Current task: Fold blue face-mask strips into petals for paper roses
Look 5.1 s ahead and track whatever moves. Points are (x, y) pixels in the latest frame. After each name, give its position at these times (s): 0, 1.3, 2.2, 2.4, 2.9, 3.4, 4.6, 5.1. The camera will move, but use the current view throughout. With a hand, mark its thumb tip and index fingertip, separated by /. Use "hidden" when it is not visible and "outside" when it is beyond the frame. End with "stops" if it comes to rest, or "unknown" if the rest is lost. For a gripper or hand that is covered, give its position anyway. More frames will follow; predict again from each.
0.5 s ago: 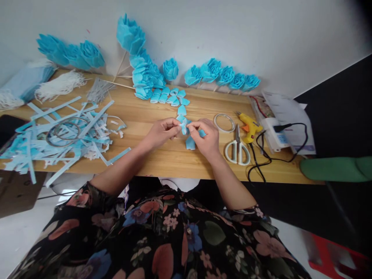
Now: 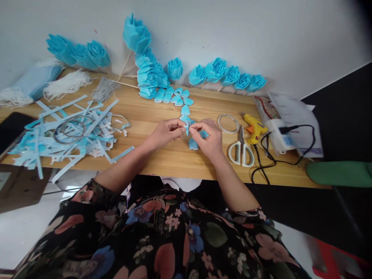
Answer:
blue mask-fabric petal: (186, 123) (184, 118) (177, 124) (181, 118) (183, 116) (179, 109) (184, 114) (185, 115)
left hand: (188, 131)/(184, 131) (180, 119)/(176, 125) (175, 112)/(170, 119) (176, 117)/(173, 121) (179, 118)/(175, 122) (176, 119)/(178, 123) (176, 124)/(180, 122) (177, 123)/(180, 124)
right hand: (190, 129)/(190, 132) (119, 108)/(117, 112) (141, 85)/(130, 76) (198, 97)/(190, 94) (185, 125)/(189, 131) (183, 118)/(185, 124) (184, 123)/(184, 130) (183, 124)/(184, 130)

